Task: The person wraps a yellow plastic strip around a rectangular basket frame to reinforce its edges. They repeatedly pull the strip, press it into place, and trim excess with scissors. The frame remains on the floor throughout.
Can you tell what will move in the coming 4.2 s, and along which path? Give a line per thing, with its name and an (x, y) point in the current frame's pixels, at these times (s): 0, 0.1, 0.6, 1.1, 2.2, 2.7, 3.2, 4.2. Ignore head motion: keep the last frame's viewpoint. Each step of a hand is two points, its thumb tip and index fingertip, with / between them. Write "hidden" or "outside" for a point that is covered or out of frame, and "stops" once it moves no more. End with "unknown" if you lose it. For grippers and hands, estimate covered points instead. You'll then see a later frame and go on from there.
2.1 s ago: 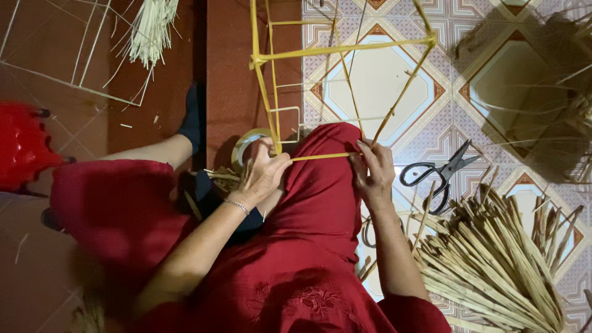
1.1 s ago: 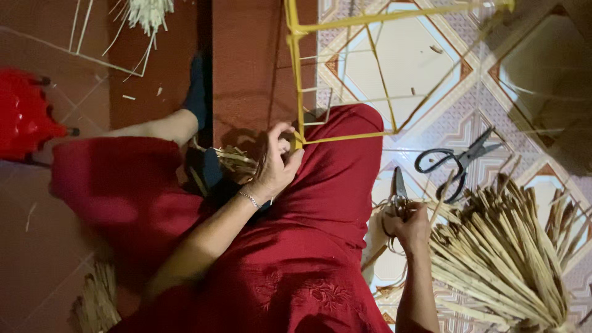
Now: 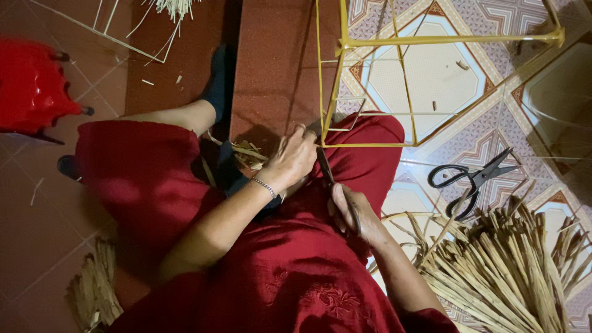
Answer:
roll of yellow tape: hidden hidden hidden hidden hidden hidden (299, 184) (334, 182)
scissors with thin metal handles: (337, 188) (335, 187) (333, 185) (331, 184) (331, 183) (326, 178) (408, 210) (399, 244)
left hand: (312, 147)/(310, 142) (313, 145)/(309, 142) (310, 146)/(309, 144) (308, 148)/(307, 145) (305, 146)/(304, 145) (299, 144)/(298, 146) (311, 160)/(311, 162) (347, 174)/(344, 172)
right hand: (336, 184)/(334, 210) (334, 182)/(332, 207) (331, 183)/(330, 204) (327, 183)/(323, 190) (321, 174)/(317, 166) (317, 176)/(315, 162) (395, 212)/(415, 199) (406, 165)/(418, 152)

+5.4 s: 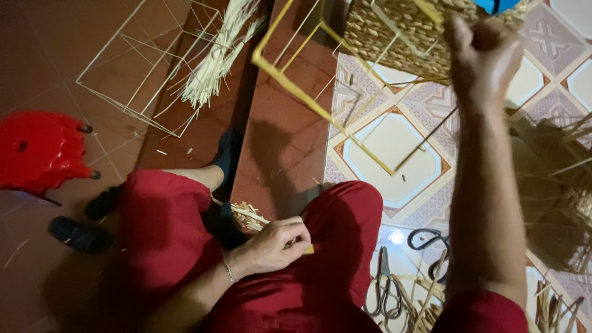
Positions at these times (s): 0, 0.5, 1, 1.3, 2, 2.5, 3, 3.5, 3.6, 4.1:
yellow-taped wire basket frame: (361, 69) (401, 50) (339, 80) (341, 72) (328, 69) stops
roll of yellow tape: (296, 248) (296, 239) (282, 211) (282, 177) (275, 178) (254, 176) (229, 75) (245, 65) (245, 63) (248, 51)
left hand: (308, 246)/(303, 244) (305, 234)/(299, 233) (288, 193)/(289, 191) (291, 158)/(288, 157) (288, 173)/(285, 144) (205, 190)/(231, 186) (259, 60)/(246, 53) (289, 42)/(263, 37) (290, 42)/(266, 36) (278, 35)/(278, 35)
right hand: (460, 20)/(452, 28) (496, 34)/(482, 23) (435, 64)/(425, 56) (415, 71)/(421, 59) (305, 168)/(308, 164) (319, 149)/(318, 149) (380, 24)/(384, 26) (389, 21)/(394, 21) (390, 23)/(395, 21) (385, 25)/(392, 29)

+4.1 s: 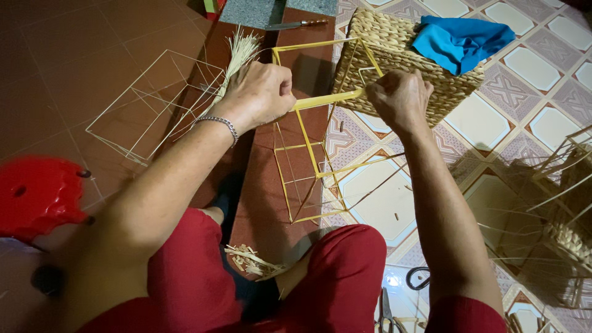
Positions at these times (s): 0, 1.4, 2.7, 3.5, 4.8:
yellow-taped wire basket frame: (333, 128) (332, 124) (351, 164) (338, 124) (309, 110)
roll of yellow tape: (259, 111) hidden (291, 133) (281, 136) (285, 135)
scissors with thin metal handles: (387, 315) (387, 315) (387, 315) (407, 324) (300, 145)
left hand: (285, 99)/(284, 98) (299, 98)/(296, 104) (284, 107)/(283, 102) (294, 112)/(295, 109) (289, 120)/(290, 115)
right hand: (371, 89)/(377, 91) (366, 84)/(368, 89) (401, 301)/(403, 304) (395, 316)/(408, 311) (312, 163)/(319, 130)

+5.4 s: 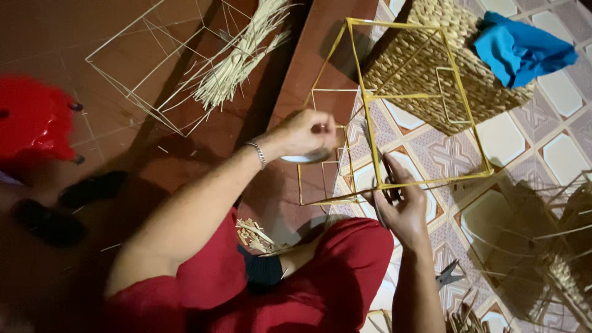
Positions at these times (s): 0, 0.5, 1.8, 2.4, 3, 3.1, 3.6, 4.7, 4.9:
yellow-taped wire basket frame: (393, 111) (393, 111) (356, 122) (349, 125) (354, 125) stops
roll of yellow tape: (305, 151) (310, 210) (330, 134) (303, 108) (312, 146) (316, 148) (311, 150) hidden hidden
scissors with thin metal handles: (381, 190) (414, 285) (399, 292) stops
left hand: (333, 141)/(329, 140) (324, 218)/(319, 213) (338, 102)/(335, 104) (306, 70)/(305, 71) (321, 135)/(326, 134) (322, 141)/(328, 139) (328, 147)/(334, 143) (321, 108)/(295, 100) (328, 112)/(299, 105)
right hand: (365, 192)/(386, 157) (399, 288)/(421, 283) (372, 194)/(362, 192) (406, 178)/(390, 179) (382, 174)/(386, 164) (361, 170)/(364, 158) (342, 151)/(344, 149) (402, 107)/(403, 111) (396, 112)/(398, 115)

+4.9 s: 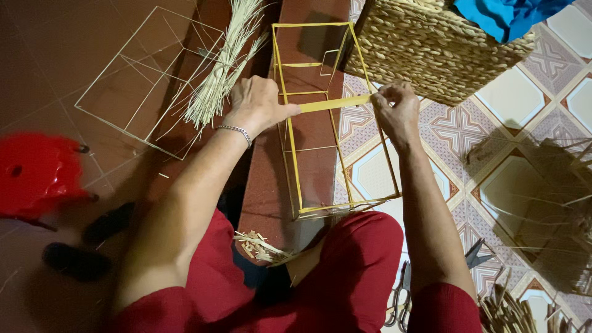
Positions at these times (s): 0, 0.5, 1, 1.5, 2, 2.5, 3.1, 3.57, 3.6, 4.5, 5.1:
roll of yellow tape: hidden (257, 117) (254, 115) (251, 113) (249, 111) (250, 110) (250, 113) (253, 117) (253, 117) (258, 125) (278, 101)
left hand: (299, 113)/(268, 111) (279, 97)/(261, 108) (294, 110)/(269, 109) (286, 104)/(278, 103) (294, 110)/(287, 110) (290, 104)/(291, 105) (300, 109)/(291, 108) (292, 107)/(287, 109) (292, 107)/(287, 108) (277, 111)/(274, 111) (272, 119)/(268, 112)
right hand: (374, 97)/(377, 100) (378, 93)/(380, 95) (379, 98)/(379, 101) (373, 99)/(375, 102) (373, 99)/(370, 96) (375, 103)/(375, 107) (329, 105)/(327, 107) (305, 109)/(311, 108) (305, 109)/(310, 108) (281, 109)/(285, 104) (319, 84)/(320, 87)

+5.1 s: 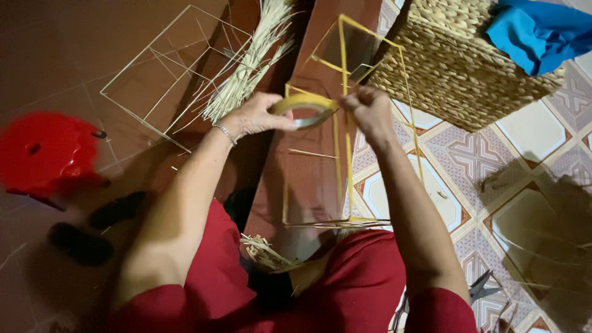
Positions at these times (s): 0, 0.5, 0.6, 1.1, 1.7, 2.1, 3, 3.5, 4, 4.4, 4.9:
yellow-taped wire basket frame: (350, 134) (341, 137) (346, 139) (351, 149) (348, 148) (352, 147) stops
roll of yellow tape: (303, 111) (367, 115) (374, 119) (358, 139) (296, 129) (277, 134) (269, 132) (268, 127) (266, 131) (270, 129) hidden
left hand: (297, 128)/(292, 121) (357, 106)/(355, 119) (366, 109)/(364, 121) (368, 130)/(366, 134) (319, 119)/(306, 122) (304, 135)/(285, 124) (305, 134)/(300, 133) (306, 130)/(306, 125) (308, 134)/(303, 130) (301, 130)/(302, 129) (304, 135)/(302, 128)
right hand: (345, 98)/(345, 101) (398, 116)/(395, 120) (402, 121)/(399, 124) (403, 138)/(402, 139) (404, 139)/(403, 140) (403, 140)/(404, 141) (396, 145)/(401, 141) (398, 143)/(398, 148) (340, 140)/(335, 140) (312, 135)/(312, 129) (289, 149)/(289, 157)

